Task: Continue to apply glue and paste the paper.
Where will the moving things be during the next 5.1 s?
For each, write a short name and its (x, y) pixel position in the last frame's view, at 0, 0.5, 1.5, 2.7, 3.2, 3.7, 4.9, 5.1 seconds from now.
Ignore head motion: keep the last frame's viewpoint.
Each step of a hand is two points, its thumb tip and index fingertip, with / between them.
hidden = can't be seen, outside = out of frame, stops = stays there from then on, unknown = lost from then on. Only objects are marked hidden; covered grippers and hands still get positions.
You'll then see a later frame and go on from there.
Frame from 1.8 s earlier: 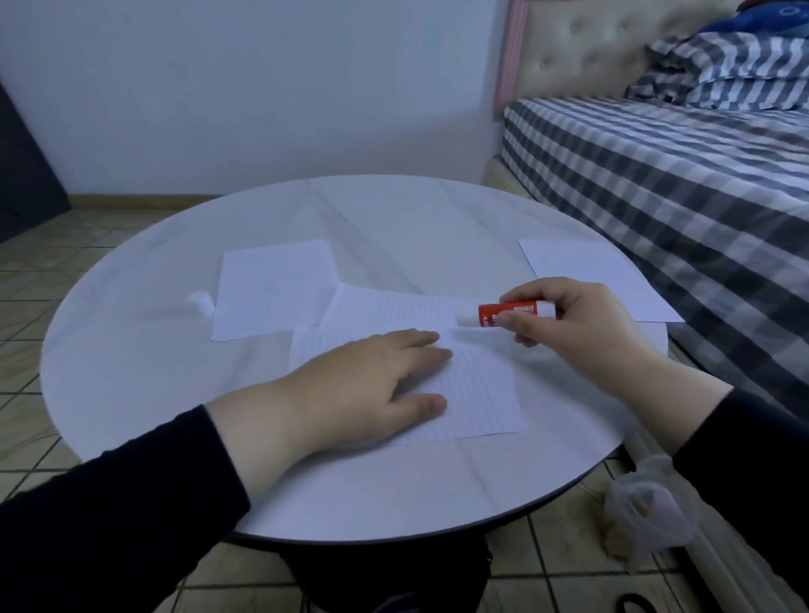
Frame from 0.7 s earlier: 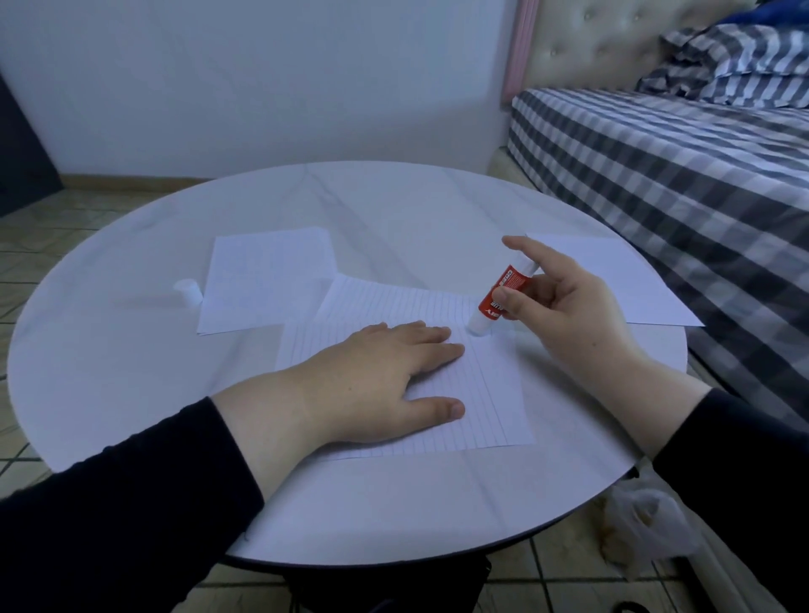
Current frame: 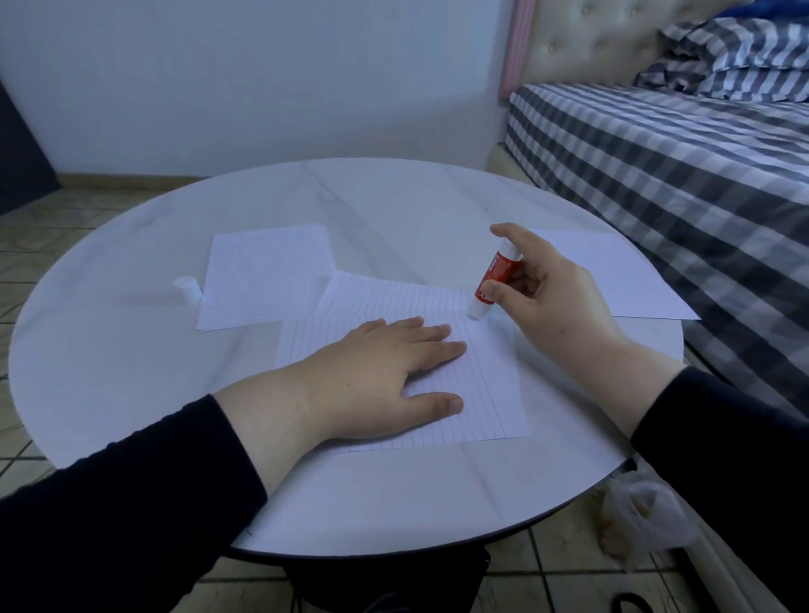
red and white glue stick: (496, 278) (507, 291) (522, 326) (551, 369) (537, 353) (554, 313) (513, 343) (480, 365)
lined paper sheet: (408, 377) (408, 377) (408, 377) (408, 377) (391, 396) (406, 382) (399, 386) (399, 386)
lined paper sheet: (399, 300) (399, 300) (399, 300) (399, 300) (384, 316) (355, 313) (341, 319) (341, 319)
left hand: (461, 398)/(468, 337) (460, 400)/(458, 331) (458, 398)/(458, 337) (451, 403)/(462, 352) (365, 413)/(406, 377) (416, 414)/(429, 357) (403, 392)/(426, 354) (402, 393)/(424, 355)
right hand: (486, 284)/(488, 227) (497, 297)/(500, 234) (511, 332)/(512, 264) (535, 374)/(539, 296) (524, 356)/(530, 280) (537, 315)/(558, 244) (501, 345)/(508, 272) (471, 366)/(474, 290)

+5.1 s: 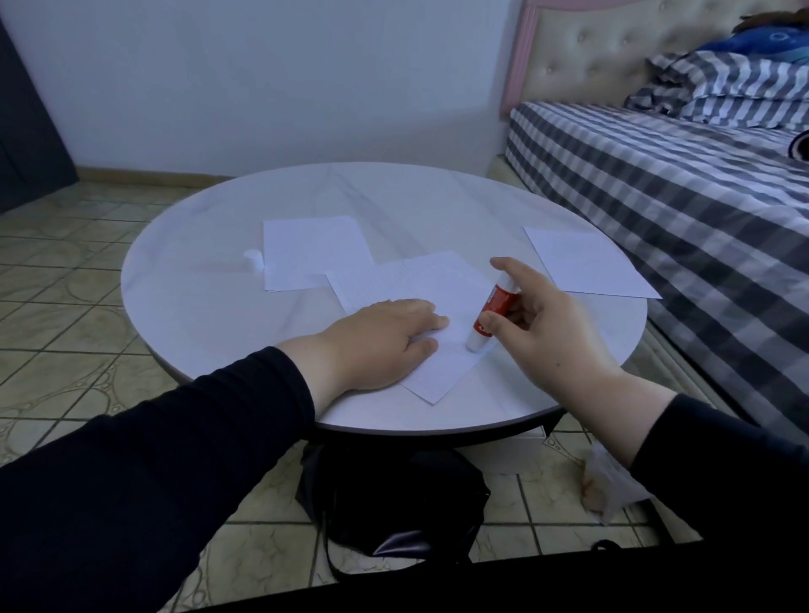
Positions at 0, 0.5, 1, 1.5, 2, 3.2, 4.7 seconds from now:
red and white glue stick: (493, 311) (481, 323) (477, 335) (470, 337) (516, 265) (430, 260) (354, 280)
left hand: (432, 337)/(447, 313) (426, 341)/(444, 316) (418, 341)/(436, 316) (415, 341)/(434, 313) (405, 341)/(435, 316) (422, 351)/(436, 313) (399, 366)/(422, 340)
right hand: (486, 312)/(490, 257) (473, 327)/(474, 269) (469, 339)/(467, 281) (460, 341)/(460, 278) (509, 263)/(522, 218) (426, 262)/(425, 221) (349, 286)/(340, 237)

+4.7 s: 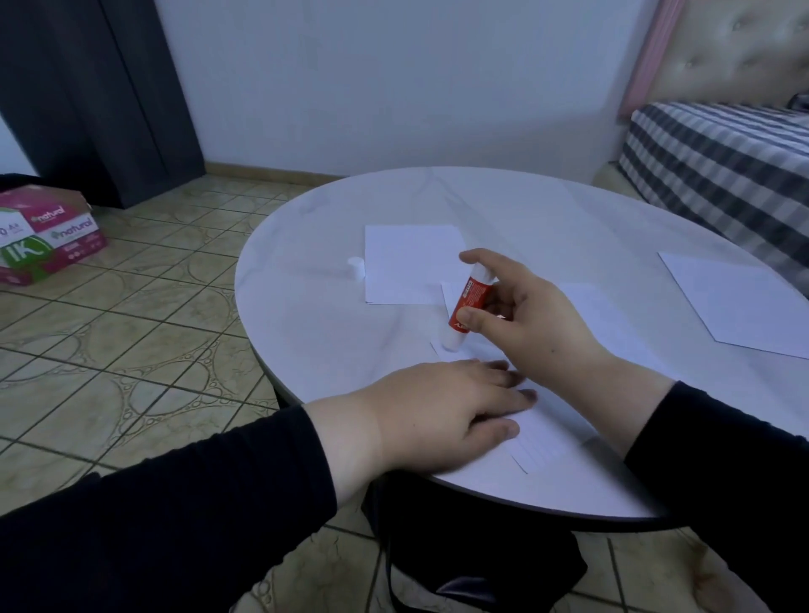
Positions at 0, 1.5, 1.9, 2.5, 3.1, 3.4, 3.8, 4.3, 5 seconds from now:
red and white glue stick: (468, 306) (525, 329) (490, 350) (497, 354) (534, 369) (561, 372) (584, 384) (596, 398) (718, 356)
lined paper sheet: (544, 375) (544, 375) (544, 375) (544, 375) (526, 367) (519, 366) (515, 363) (509, 367) (509, 367)
left hand: (514, 416)/(541, 387) (460, 339)/(491, 346) (463, 355)/(485, 353) (461, 354)/(486, 355) (479, 368)/(481, 354) (488, 382)/(479, 353) (495, 387)/(476, 352) (504, 392)/(472, 358) (534, 372)/(494, 356)
right hand: (462, 312)/(458, 256) (513, 334)/(523, 277) (475, 357)/(488, 295) (489, 358)/(494, 293) (524, 381)/(527, 311) (554, 388)/(553, 317) (580, 399)/(576, 324) (590, 413)/(583, 339) (711, 361)/(762, 347)

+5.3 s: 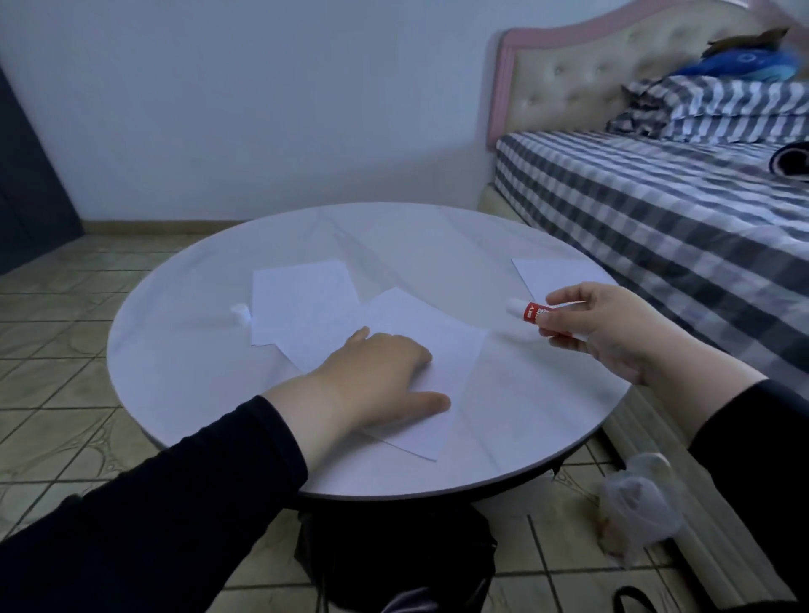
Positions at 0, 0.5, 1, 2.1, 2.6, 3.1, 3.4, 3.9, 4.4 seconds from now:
red and white glue stick: (541, 315) (504, 293) (486, 270) (497, 278) stops
plain white paper sheet: (305, 300) (305, 300) (305, 300) (305, 300) (305, 300) (305, 300) (305, 295) (306, 300) (285, 252)
left hand: (448, 392)/(425, 364) (436, 388)/(425, 349) (419, 386)/(408, 358) (380, 367)/(385, 339) (271, 284)/(268, 283) (297, 296)/(274, 277) (295, 294)/(269, 256) (270, 267)/(277, 263) (239, 190)/(240, 189)
right hand: (532, 316)/(544, 307) (504, 283)/(499, 287) (484, 274)/(479, 266) (451, 332)/(442, 321) (391, 345)/(374, 331) (397, 347)/(376, 330) (396, 345)/(377, 328) (397, 346)/(376, 330) (408, 339)/(381, 332)

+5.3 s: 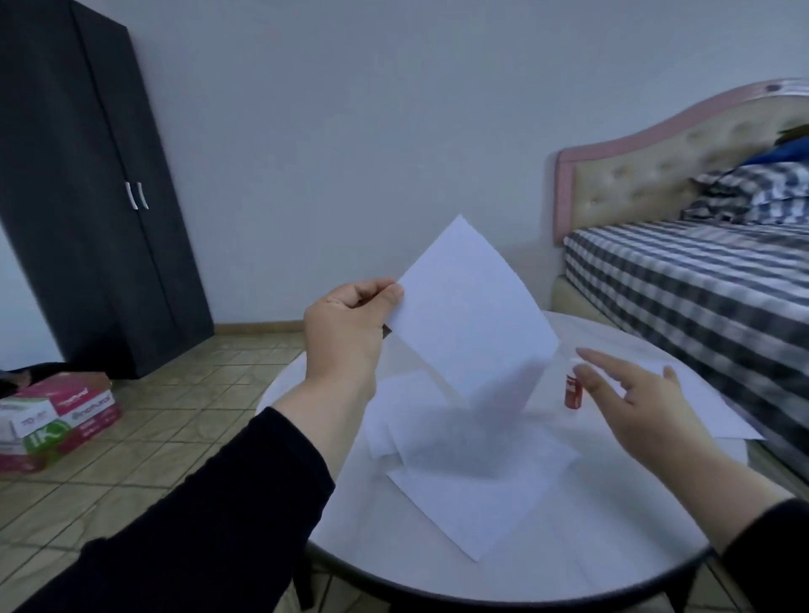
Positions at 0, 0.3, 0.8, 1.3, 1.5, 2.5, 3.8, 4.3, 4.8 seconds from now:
lined paper sheet: (483, 483) (483, 483) (483, 483) (483, 483) (483, 483) (483, 483) (465, 495) stops
lined paper sheet: (442, 436) (442, 436) (442, 436) hidden hidden hidden (448, 438) (425, 452) (425, 452)
plain white paper sheet: (474, 316) (482, 402) (499, 482) (495, 460) (491, 451) (506, 456) (496, 467) (492, 477) (466, 481)
left hand: (398, 290)/(398, 285) (397, 374)/(394, 369) (415, 472)/(419, 447) (423, 474)/(426, 449) (420, 471)/(423, 450) (432, 470)/(434, 456) (422, 496)/(433, 455) (423, 504)/(435, 471) (413, 533)/(431, 479)
right hand: (579, 363)/(569, 352) (563, 405)/(576, 376) (562, 428)/(566, 387) (546, 430)/(555, 374) (558, 439)/(550, 390) (557, 406)/(547, 378) (555, 457)/(540, 421) (492, 484)/(478, 467) (445, 516)/(435, 483)

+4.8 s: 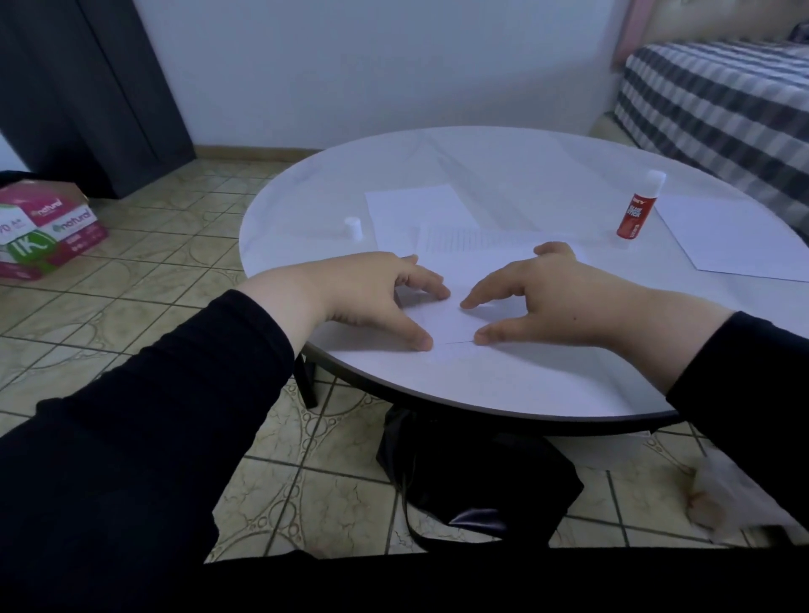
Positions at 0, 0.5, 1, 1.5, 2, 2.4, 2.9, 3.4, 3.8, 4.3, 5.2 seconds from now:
lined paper sheet: (487, 316) (487, 316) (487, 316) (474, 332) (471, 339) (469, 282) (473, 262) (472, 261) (472, 262) (468, 257) (456, 238)
lined paper sheet: (470, 240) (470, 240) (470, 240) (470, 240) (408, 269) (440, 311) (455, 292) stops
plain white paper sheet: (506, 293) (507, 286) (502, 266) (486, 283) (484, 286) (499, 264) (513, 237) (510, 236) (509, 237) (502, 234) (477, 221)
left hand: (431, 344)/(454, 295) (450, 292)/(447, 297) (439, 342)/(444, 314) (428, 412)/(440, 343) (434, 384)/(436, 364) (439, 259)/(440, 245) (457, 201)/(454, 201) (457, 200)/(455, 196) (450, 202)/(452, 194) (441, 203)/(445, 199) (434, 182)/(433, 188)
right hand: (470, 330)/(459, 298) (462, 320)/(455, 305) (498, 264)/(497, 271) (491, 287)/(487, 288) (495, 285)/(485, 286) (506, 254)/(496, 240) (519, 221)/(502, 214) (516, 223)/(498, 218) (514, 223)/(497, 219) (516, 220)/(493, 215) (507, 248)/(503, 221)

